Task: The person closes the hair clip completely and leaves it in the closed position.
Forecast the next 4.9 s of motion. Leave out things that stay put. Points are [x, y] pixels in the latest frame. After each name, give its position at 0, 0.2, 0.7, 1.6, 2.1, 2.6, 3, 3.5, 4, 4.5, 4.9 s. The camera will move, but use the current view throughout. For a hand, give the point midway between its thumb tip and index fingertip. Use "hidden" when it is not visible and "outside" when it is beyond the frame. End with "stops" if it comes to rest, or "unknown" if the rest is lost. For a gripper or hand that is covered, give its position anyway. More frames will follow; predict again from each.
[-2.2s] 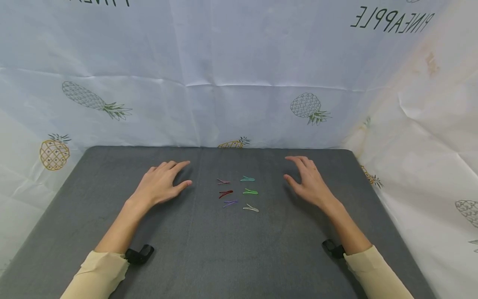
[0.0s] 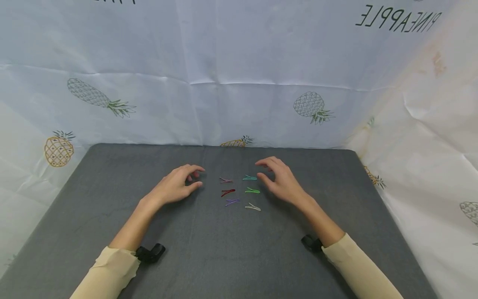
left hand: [201, 178] [202, 179] [204, 181] [210, 185] [212, 185] [214, 184] [216, 183] stops
right hand: [257, 171] [254, 172] [247, 176] [237, 179] [235, 181] [233, 182] [231, 181] stops

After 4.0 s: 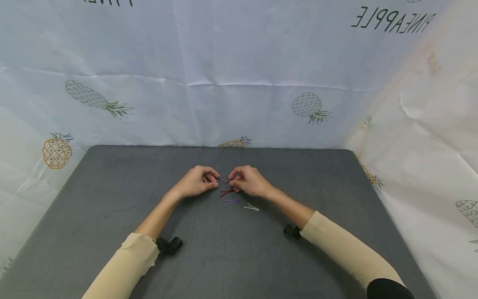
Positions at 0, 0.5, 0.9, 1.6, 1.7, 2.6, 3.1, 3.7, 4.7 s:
pink snap hair clip: [224, 181] [224, 181] [225, 181] [224, 182] [225, 182] [225, 181] [225, 177] [225, 171] [225, 171]
left hand: [217, 183] [217, 183] [218, 182] [219, 182] [219, 183] [218, 181] [219, 179] [220, 173] [220, 173]
right hand: [229, 183] [228, 184] [229, 185] [229, 184] [230, 184] [229, 182] [230, 177] [228, 174] [228, 172]

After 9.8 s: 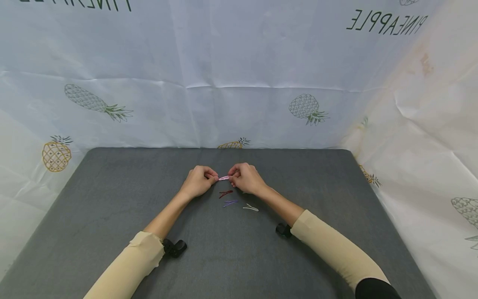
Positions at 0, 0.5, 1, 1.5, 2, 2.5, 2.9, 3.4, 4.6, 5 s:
left hand: [216, 179] [216, 179] [216, 180] [217, 181] [217, 184] [218, 189] [218, 192] [219, 195] stops
right hand: [228, 178] [229, 178] [229, 178] [229, 178] [230, 178] [229, 181] [229, 185] [229, 189] [229, 195] [230, 194]

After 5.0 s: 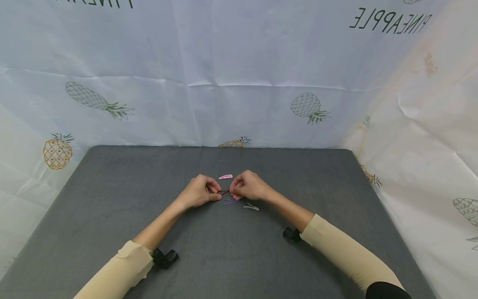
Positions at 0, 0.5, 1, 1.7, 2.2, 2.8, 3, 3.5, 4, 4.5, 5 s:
red snap hair clip: [226, 192] [225, 190] [224, 186] [224, 181] [224, 180] [224, 177] [225, 177] [226, 176] [225, 176] [225, 177] [225, 179]
left hand: [219, 196] [218, 195] [217, 189] [217, 182] stops
right hand: [231, 193] [230, 192] [229, 187] [226, 181] [227, 182] [228, 178] [229, 177] [228, 178] [229, 177] [229, 178] [231, 180]

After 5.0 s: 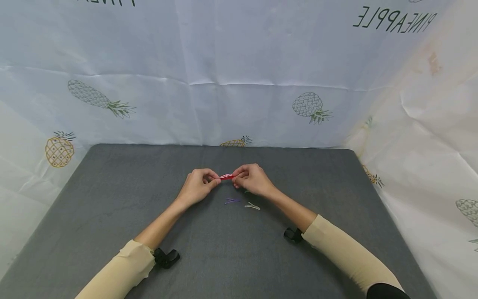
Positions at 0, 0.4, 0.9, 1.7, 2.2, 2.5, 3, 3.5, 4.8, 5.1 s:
left hand: [218, 181] [219, 184] [220, 185] [219, 186] [219, 186] [219, 186] [219, 186] [219, 186] [219, 191] [219, 192]

